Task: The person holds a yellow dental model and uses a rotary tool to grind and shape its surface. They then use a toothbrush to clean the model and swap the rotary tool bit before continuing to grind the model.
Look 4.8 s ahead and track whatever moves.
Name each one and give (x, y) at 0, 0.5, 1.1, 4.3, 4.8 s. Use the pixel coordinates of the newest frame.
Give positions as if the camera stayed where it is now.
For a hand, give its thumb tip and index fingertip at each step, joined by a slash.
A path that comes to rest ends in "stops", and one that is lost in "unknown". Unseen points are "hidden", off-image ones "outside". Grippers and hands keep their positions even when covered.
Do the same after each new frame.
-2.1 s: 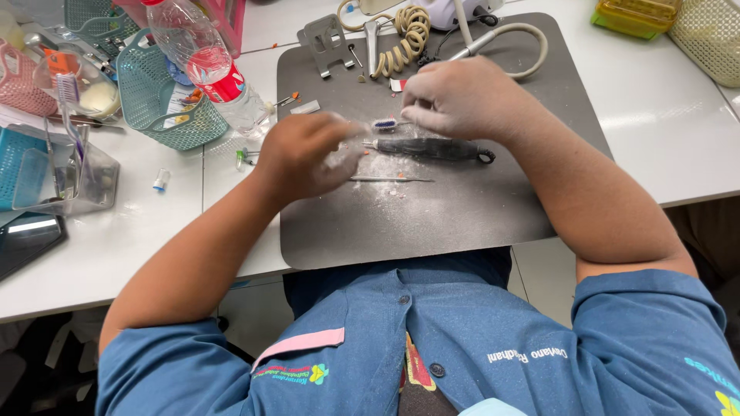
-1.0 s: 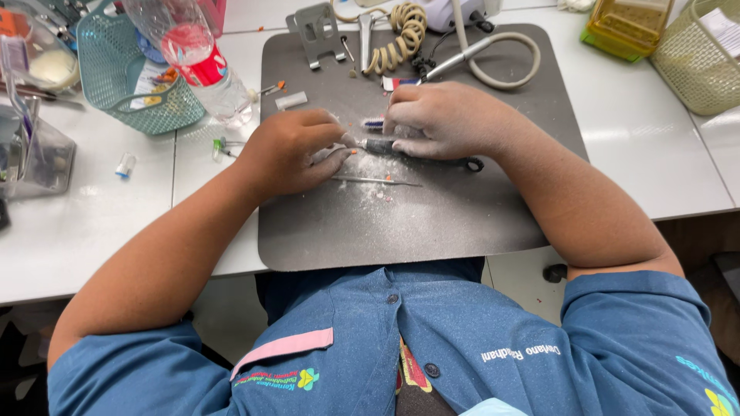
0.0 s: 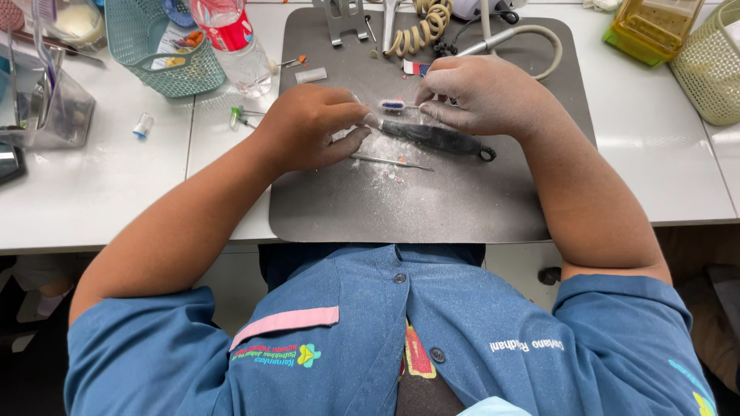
left hand: (362, 134)/(366, 123) (354, 130)/(359, 118) (358, 138)/(366, 128) (360, 148)/(366, 132) (357, 151)/(368, 136)
right hand: (426, 110)/(424, 105) (439, 104)/(438, 99) (445, 106)/(444, 97) unknown

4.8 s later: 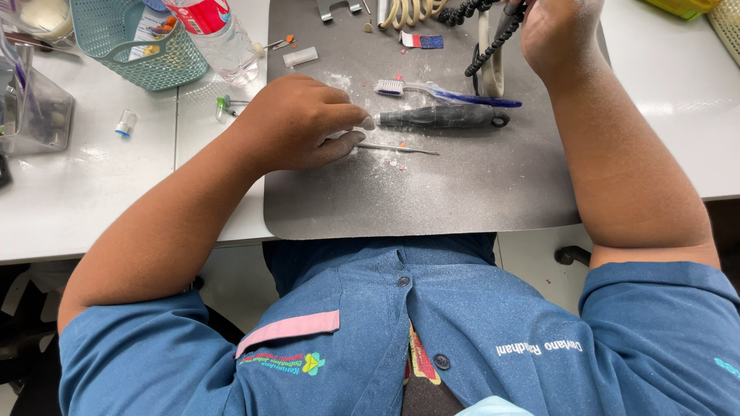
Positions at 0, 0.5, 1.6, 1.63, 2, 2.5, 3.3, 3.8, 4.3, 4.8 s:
black rotary tool: (442, 117) (442, 117) (442, 117) (442, 117) (442, 117) (411, 122) (420, 118) (418, 118) (414, 121) (411, 124)
silver dental handpiece with grey hose: hidden (485, 35) (445, 32) (445, 33) (447, 39) (483, 40) stops
left hand: (353, 139)/(364, 123) (352, 140)/(361, 125) (351, 134)/(356, 116) (352, 132)/(356, 115) (348, 128)/(355, 111) (352, 127)/(354, 117) (362, 121)/(357, 113) (365, 122)/(354, 115) (367, 128)/(357, 120) (366, 133)/(358, 124)

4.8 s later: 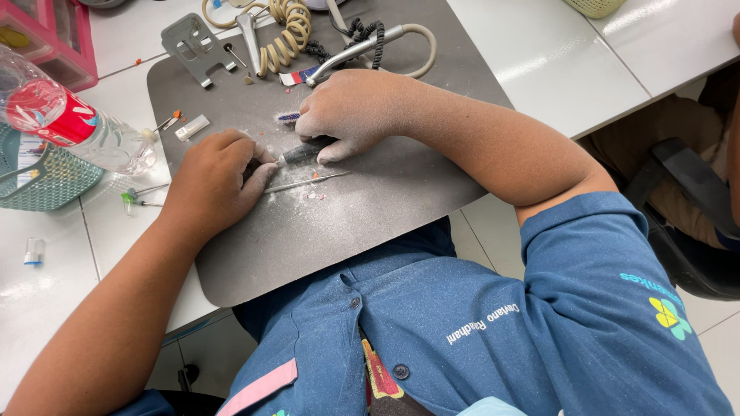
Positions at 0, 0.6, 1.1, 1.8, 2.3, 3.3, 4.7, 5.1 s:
black rotary tool: (312, 148) (313, 150) (340, 139) (332, 50) (380, 20) (290, 151) stops
left hand: (272, 170)/(262, 164) (270, 174)/(267, 162) (263, 172)/(261, 147) (227, 132)/(207, 105) (246, 153)/(234, 129) (263, 169)/(262, 152) stops
right hand: (327, 164)/(322, 141) (328, 164)/(326, 141) (307, 78)/(319, 79) (315, 14)/(311, 38) (391, 35)/(361, 36) (304, 164)/(293, 134) (314, 165)/(290, 134) (315, 164)/(293, 136)

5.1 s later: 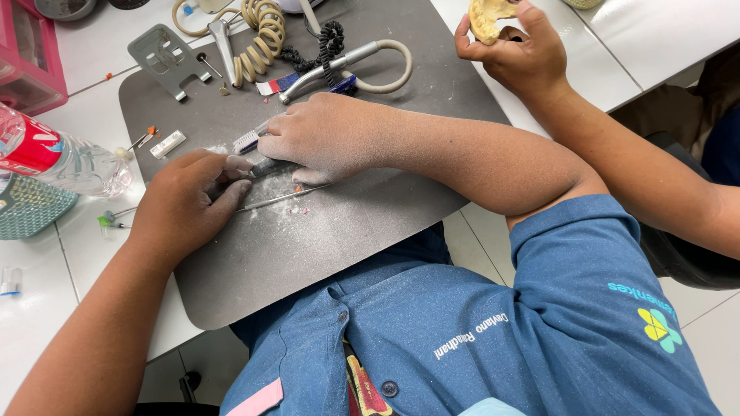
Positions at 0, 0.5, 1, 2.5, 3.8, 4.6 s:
black rotary tool: (273, 166) (273, 167) (294, 160) (294, 160) (292, 151) (278, 85)
yellow dental model: (490, 16) (490, 16) (490, 16) (483, 34) (192, 160) (209, 165)
left hand: (246, 188)/(248, 166) (245, 187)/(247, 167) (246, 189)/(247, 170) (249, 187)/(242, 159) (150, 139)/(222, 159) (156, 150)/(235, 133)
right hand: (300, 176)/(276, 148) (301, 176)/(276, 149) (302, 143)/(290, 115) (503, 56)/(523, 57) (298, 159)/(301, 137) (262, 107)/(297, 100)

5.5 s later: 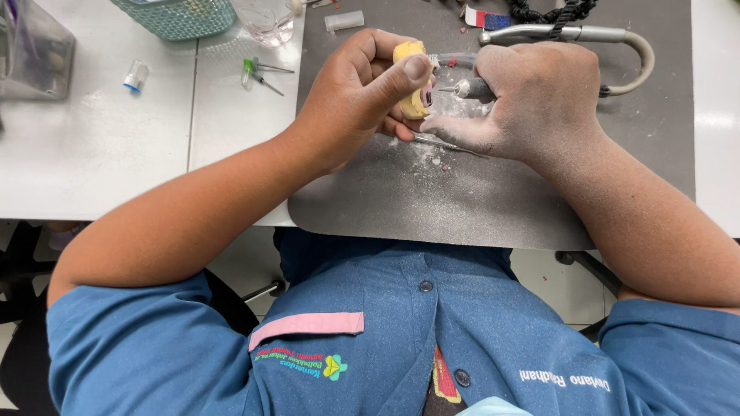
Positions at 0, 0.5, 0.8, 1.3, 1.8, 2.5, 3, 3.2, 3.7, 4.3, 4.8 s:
black rotary tool: (481, 89) (468, 95) (466, 89) (460, 91) (456, 99) (453, 98) stops
yellow dental model: (413, 79) (412, 80) (409, 77) (405, 79) (403, 81) (400, 77) stops
left hand: (418, 63)/(416, 58) (430, 73)/(418, 59) (425, 72)/(414, 62) (423, 75)/(408, 63) (422, 74)/(407, 64) (423, 79)/(406, 67) (427, 85)/(405, 68) stops
right hand: (432, 119)/(497, 98) (423, 118)/(487, 99) (417, 119)/(482, 93) (415, 132)/(476, 95) (413, 130)/(459, 91) (408, 135)/(456, 95) (409, 141)/(456, 99) (406, 142)/(455, 98) stops

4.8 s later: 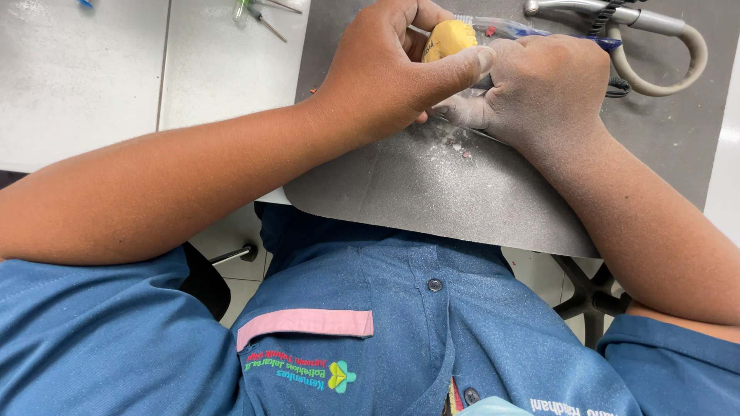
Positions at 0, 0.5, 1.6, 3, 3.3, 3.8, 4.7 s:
left hand: (482, 61)/(451, 36) (482, 61)/(450, 35) (476, 56)/(446, 34) (473, 49)/(438, 35) (473, 55)/(438, 35) (471, 54)/(439, 35) (470, 50)/(437, 28)
right hand: (429, 119)/(489, 77) (427, 110)/(493, 81) (425, 110)/(473, 63) (424, 110)/(487, 78) (419, 116)/(466, 69) (425, 115)/(475, 63) (421, 116)/(465, 64)

